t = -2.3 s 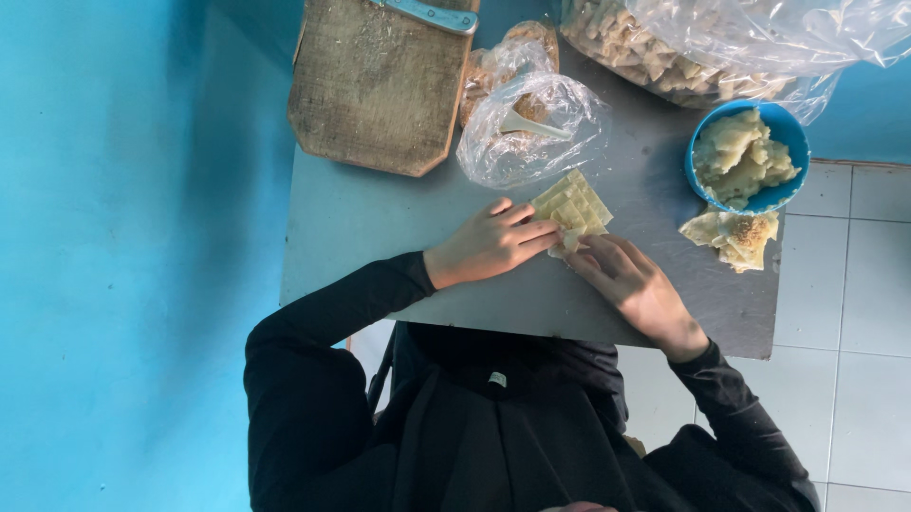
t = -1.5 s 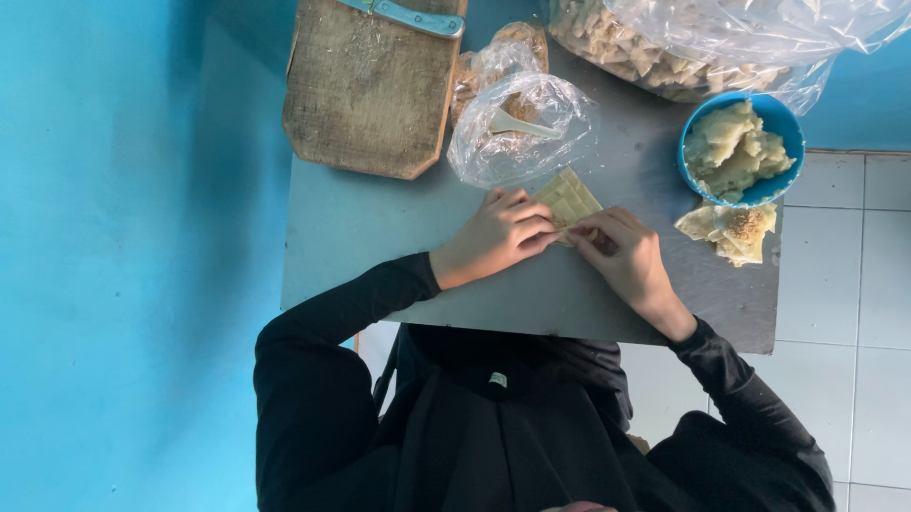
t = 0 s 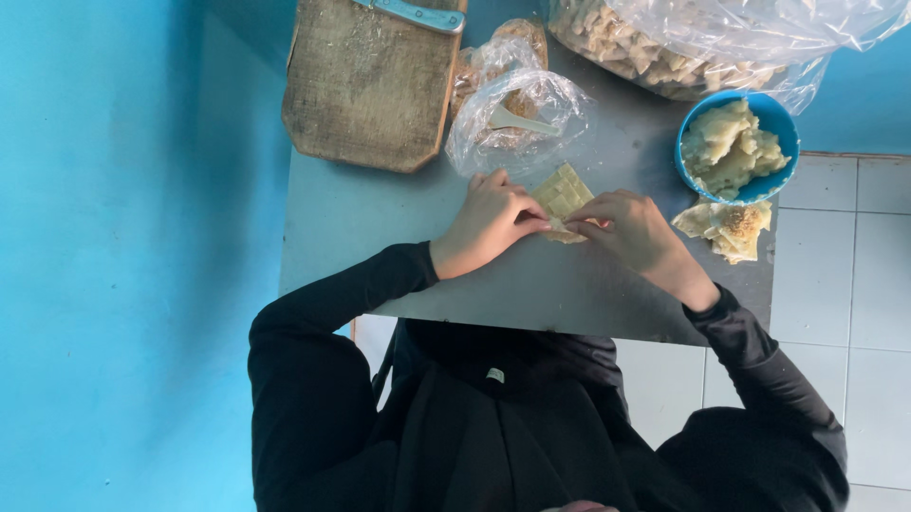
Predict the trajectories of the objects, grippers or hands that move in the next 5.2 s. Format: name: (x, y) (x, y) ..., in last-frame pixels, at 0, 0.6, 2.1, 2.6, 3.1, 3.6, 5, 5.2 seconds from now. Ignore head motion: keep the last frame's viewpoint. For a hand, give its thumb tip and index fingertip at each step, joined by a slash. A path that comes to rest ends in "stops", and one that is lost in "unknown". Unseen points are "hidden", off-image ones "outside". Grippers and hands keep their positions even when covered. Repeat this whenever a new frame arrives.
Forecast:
left hand: (545, 229)/(540, 221) (548, 223)/(534, 218) (553, 223)/(551, 212) (551, 219)/(548, 204) (550, 216)/(546, 200) (545, 213)/(551, 183) (527, 233)/(532, 216) (526, 231)/(535, 216)
right hand: (576, 229)/(571, 221) (576, 228)/(571, 214) (570, 223)/(568, 206) (572, 224)/(567, 205) (567, 221)/(564, 197) (569, 218)/(571, 192) (610, 141)/(611, 132) (556, 153)/(547, 125)

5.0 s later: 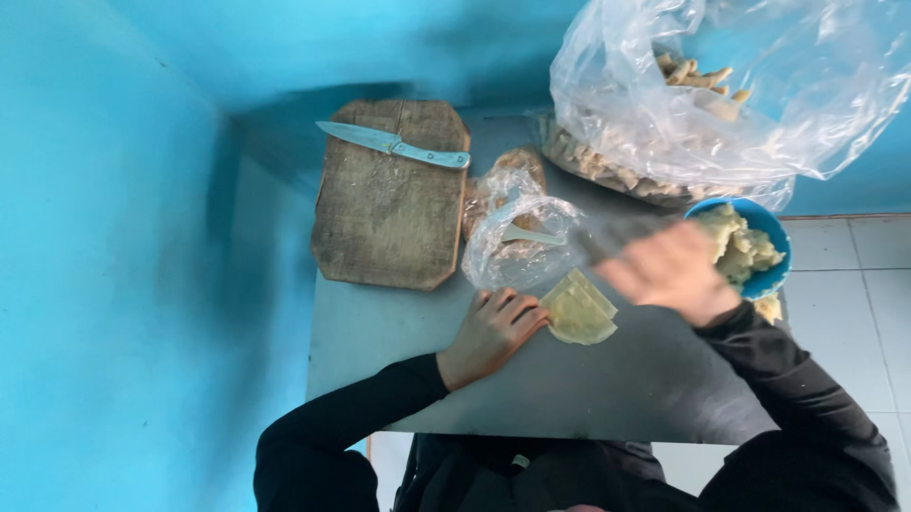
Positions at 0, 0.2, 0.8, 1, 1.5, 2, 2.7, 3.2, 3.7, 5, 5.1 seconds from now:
white plastic spoon: (530, 236) (530, 236) (527, 229) (526, 227) (527, 236) (542, 225) (602, 306) (588, 311) (618, 310) (605, 278) (605, 291)
left hand: (540, 329)/(543, 313) (538, 327)/(545, 313) (542, 336)/(558, 317) (544, 333)/(558, 316) (536, 327)/(552, 315) (539, 322)/(549, 311) (555, 309)/(553, 303) (548, 312)/(546, 306) stops
right hand: (608, 245)/(608, 239) (559, 253)/(547, 230) (555, 230)/(540, 213) (545, 235)/(528, 219) (549, 232)/(535, 219) (587, 225)/(575, 215) (641, 320)/(631, 302) (635, 351)/(621, 325) (659, 313)/(648, 301) (643, 276)/(631, 267) (653, 295)/(641, 283)

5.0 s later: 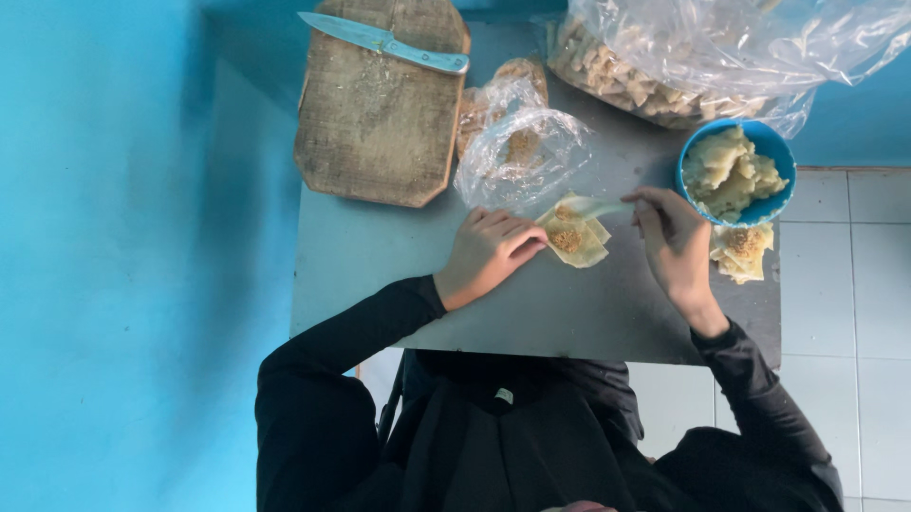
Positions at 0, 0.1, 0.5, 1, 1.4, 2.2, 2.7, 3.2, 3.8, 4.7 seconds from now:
white plastic spoon: (601, 208) (600, 221) (585, 253) (597, 229) (527, 150) (579, 182) (586, 239) (544, 147) (522, 150) (522, 150)
left hand: (541, 248)/(538, 239) (542, 245)/(539, 237) (542, 242)/(537, 237) (541, 246)/(538, 238) (543, 249)/(542, 235) (537, 245)/(539, 235) (538, 245)/(537, 235) (544, 247)/(553, 232) (542, 256)/(549, 246) (537, 264)/(559, 245)
right hand: (640, 207)/(629, 198) (647, 228)/(637, 215) (621, 300)/(614, 276) (631, 268)/(619, 250) (561, 167)/(544, 147) (631, 186)/(619, 179) (637, 280)/(621, 258) (571, 172)/(571, 154) (618, 265)/(609, 244) (583, 260)/(576, 236)

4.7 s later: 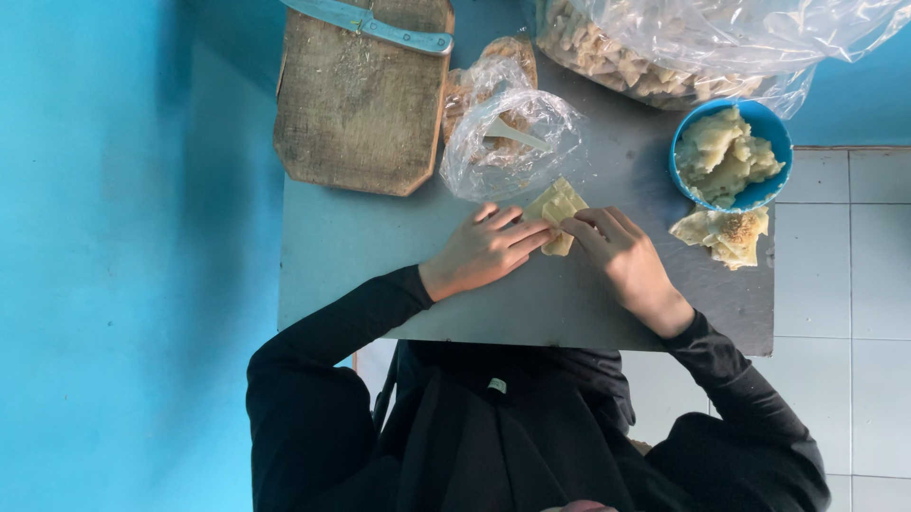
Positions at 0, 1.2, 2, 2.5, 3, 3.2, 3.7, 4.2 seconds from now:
left hand: (530, 250)/(551, 231) (522, 248)/(549, 230) (544, 246)/(540, 230) (542, 236)/(544, 211) (538, 238)/(540, 230) (532, 246)/(539, 230) (546, 230)/(545, 220) (540, 237)/(541, 223)
right hand: (575, 245)/(567, 222) (582, 263)/(564, 233) (574, 245)/(578, 232) (573, 240)/(582, 228) (581, 253)/(570, 232) (577, 256)/(571, 236) (577, 228)/(569, 216) (577, 245)/(576, 225)

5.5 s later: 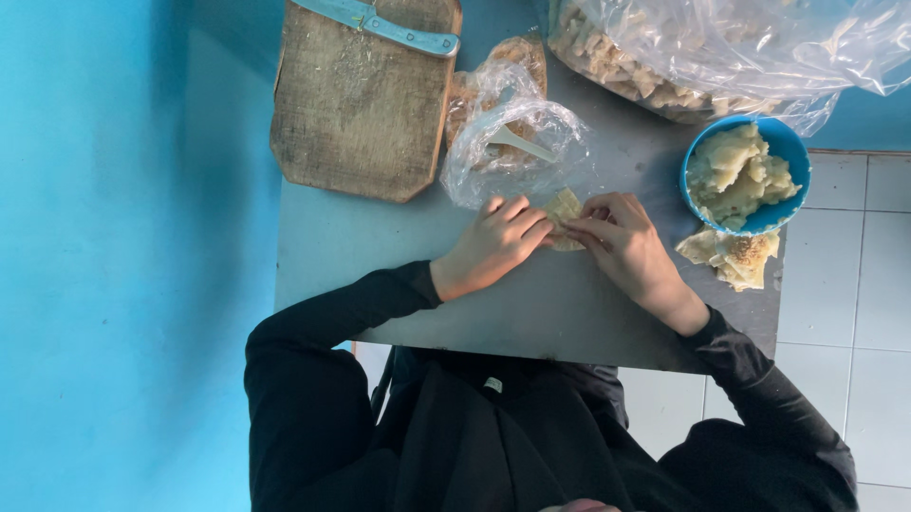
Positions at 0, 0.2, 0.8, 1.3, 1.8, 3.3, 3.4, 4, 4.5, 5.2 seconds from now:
pale yellow pastry wrapper: (561, 222) (561, 220) (566, 214) (566, 209) (562, 194) hidden hidden hidden hidden hidden
white plastic spoon: (518, 142) (518, 142) (518, 142) (518, 142) (518, 142) (518, 142) (526, 142) (547, 123) (529, 160) (549, 132)
left hand: (540, 244)/(543, 227) (546, 235)/(545, 227) (545, 231)/(550, 211) (545, 217)/(558, 201) (522, 233)/(549, 202) (523, 236)/(543, 220) (528, 238)/(547, 222) (535, 234)/(557, 215) (532, 230)/(559, 212) (529, 229)/(550, 212)
right hand: (573, 238)/(568, 222) (576, 236)/(575, 216) (575, 236)/(577, 220) (581, 218)/(573, 201) (579, 209)/(579, 190) (595, 156)/(597, 135) (556, 162)/(556, 142) (568, 139)/(556, 116) (547, 174)/(535, 155) (601, 134)/(590, 130)

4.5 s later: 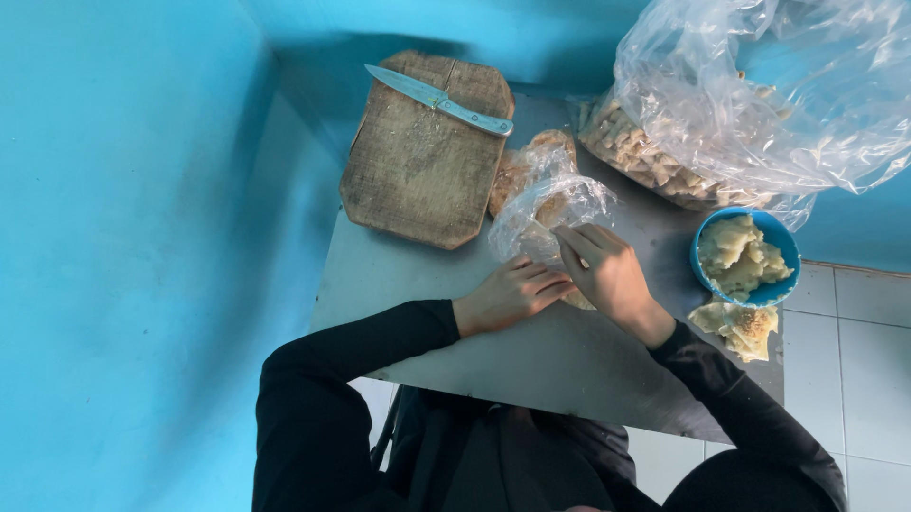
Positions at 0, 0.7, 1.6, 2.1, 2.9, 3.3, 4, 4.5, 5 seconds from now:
pale yellow pastry wrapper: (578, 296) (578, 296) (600, 286) stops
white plastic spoon: (555, 233) (572, 212) (599, 293) (595, 292) (554, 217) (575, 215) (598, 299) (605, 229) (560, 215)
left hand: (548, 298)/(574, 284) (545, 297)/(566, 282) (560, 287)/(555, 279) stops
right hand: (566, 248)/(557, 230) (615, 219)/(605, 216) (643, 339)/(633, 312) (638, 334)/(626, 313) (578, 216)/(575, 209) (622, 223)/(619, 213) (644, 352)/(630, 327) (641, 276)/(640, 257) (597, 277)/(594, 243)

